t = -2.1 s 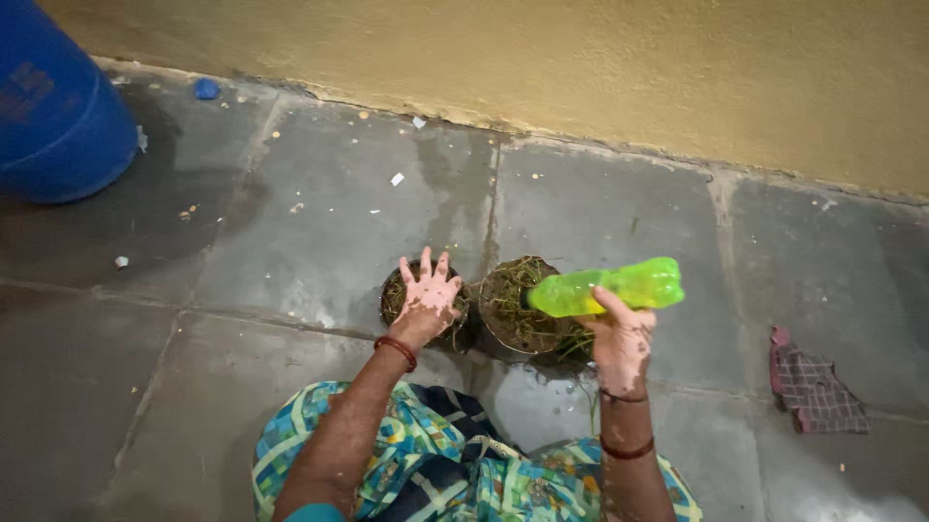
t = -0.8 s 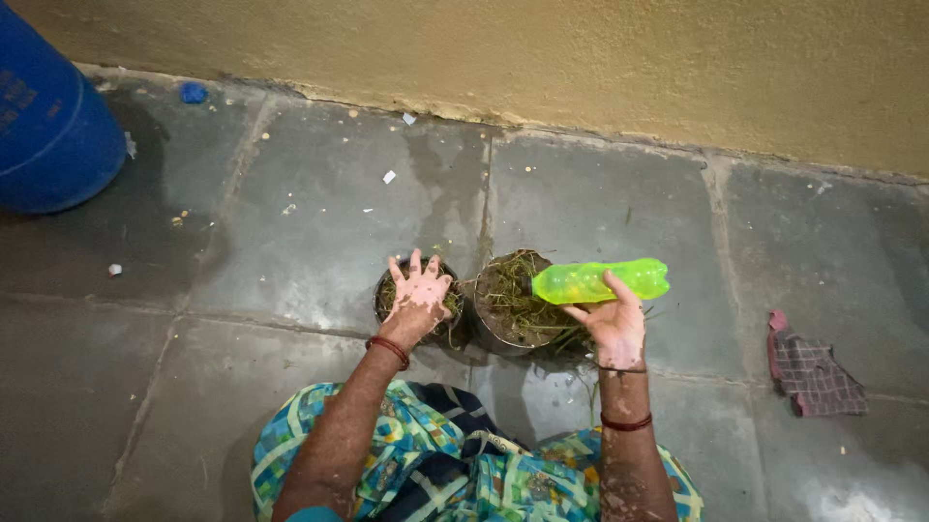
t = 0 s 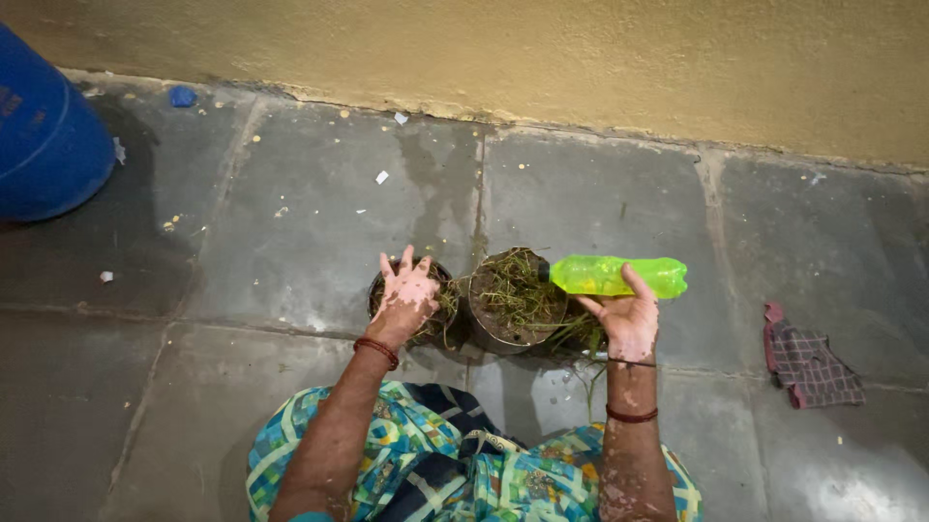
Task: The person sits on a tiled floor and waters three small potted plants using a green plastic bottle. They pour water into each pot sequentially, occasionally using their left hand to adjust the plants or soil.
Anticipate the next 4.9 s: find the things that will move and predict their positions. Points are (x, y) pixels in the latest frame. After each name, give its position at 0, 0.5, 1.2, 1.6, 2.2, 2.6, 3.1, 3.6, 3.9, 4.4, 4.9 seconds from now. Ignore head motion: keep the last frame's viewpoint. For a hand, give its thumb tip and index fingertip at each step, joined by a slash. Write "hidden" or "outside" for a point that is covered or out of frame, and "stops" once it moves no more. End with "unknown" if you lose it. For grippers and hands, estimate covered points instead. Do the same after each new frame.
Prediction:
green plastic bottle: (615, 277) (705, 298) (718, 329) (701, 329) (611, 305) (611, 303) (601, 305) (589, 305) (585, 303) (558, 272) (506, 260)
left hand: (432, 306)/(432, 295) (432, 302)/(432, 293) (425, 312)/(429, 296) (433, 308)/(431, 296) (434, 314)/(431, 297) (433, 315)/(427, 301) (435, 313)/(427, 300) (436, 301)/(433, 296) (430, 304)/(422, 298) (423, 290)/(427, 276) (428, 286)/(426, 280)
right hand: (628, 270)/(619, 260) (719, 295)/(705, 281) (729, 323)/(723, 313) (713, 325)/(702, 313) (623, 302)/(617, 291) (621, 303)/(616, 290) (608, 304)/(604, 291) (601, 301)/(590, 290) (595, 301)/(587, 290) (563, 271)/(564, 261) (500, 262)/(511, 247)

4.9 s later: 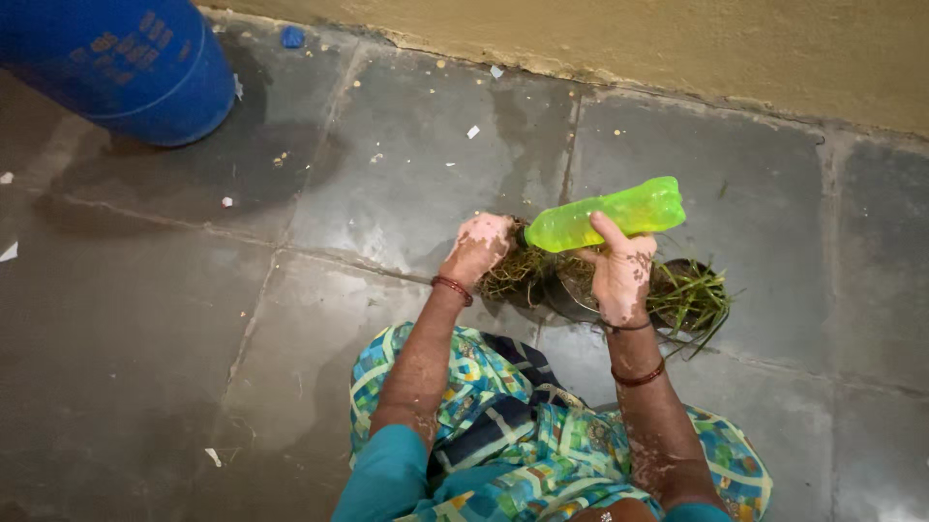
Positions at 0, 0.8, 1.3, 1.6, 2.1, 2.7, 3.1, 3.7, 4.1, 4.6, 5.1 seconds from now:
green plastic bottle: (604, 216) (577, 206) (548, 224) (562, 209) (563, 210) (561, 210) (566, 210) (695, 249) (696, 256) (698, 256) (684, 251)
left hand: (512, 237)/(510, 232) (506, 242)/(511, 219) (507, 240)/(513, 224) (507, 227)/(511, 226) (512, 238)/(517, 228) (515, 249)/(520, 228) (511, 236)/(510, 226) (506, 228)/(515, 212) (506, 234)/(509, 226) (508, 241)/(517, 232) (579, 394)/(557, 363)
right hand: (598, 217)/(611, 203) (549, 225)/(570, 193) (512, 249)/(534, 200) (529, 231)/(549, 189) (531, 234)/(553, 191) (531, 235)/(546, 205) (535, 232)/(552, 200) (655, 257)/(700, 226) (657, 264)/(702, 233) (656, 266)/(691, 236) (643, 262)/(677, 231)

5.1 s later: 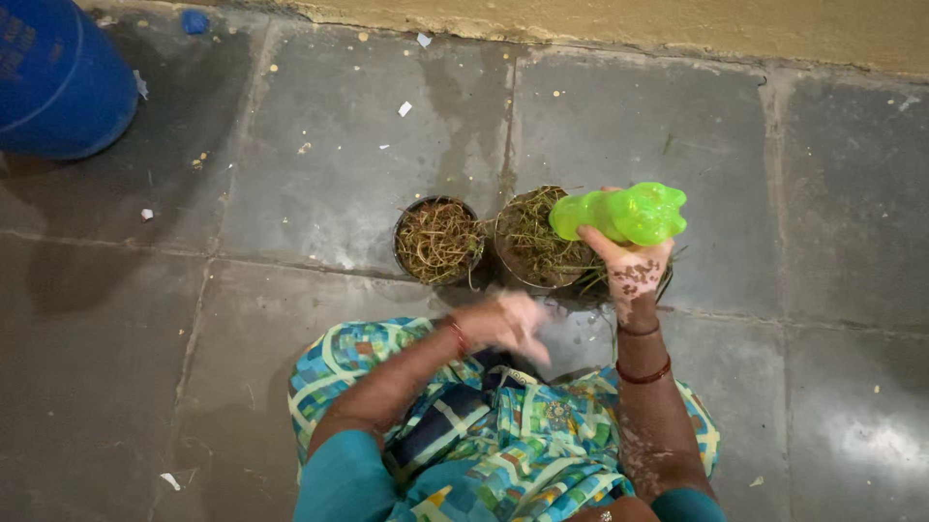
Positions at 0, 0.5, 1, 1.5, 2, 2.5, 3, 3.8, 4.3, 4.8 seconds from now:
green plastic bottle: (617, 215) (617, 214) (662, 211) (761, 268) (748, 248) (741, 243) (776, 254) (743, 240) (619, 207) (624, 213)
left hand: (539, 364)/(518, 336) (545, 423)/(560, 405) (539, 397)/(549, 387) (533, 373)/(539, 364) (539, 342)/(540, 342) (561, 442)/(592, 402) (567, 427)/(560, 418) (566, 421)/(566, 414) (563, 420)/(554, 414) (563, 421)/(563, 406)
right hand: (579, 230)/(609, 196) (584, 231)/(606, 209) (661, 211)/(663, 205) (760, 263)/(767, 256) (746, 240)/(757, 236) (738, 238)/(749, 232) (768, 245)/(791, 242) (728, 237)/(757, 227) (592, 218)/(639, 188) (602, 227)/(637, 199)

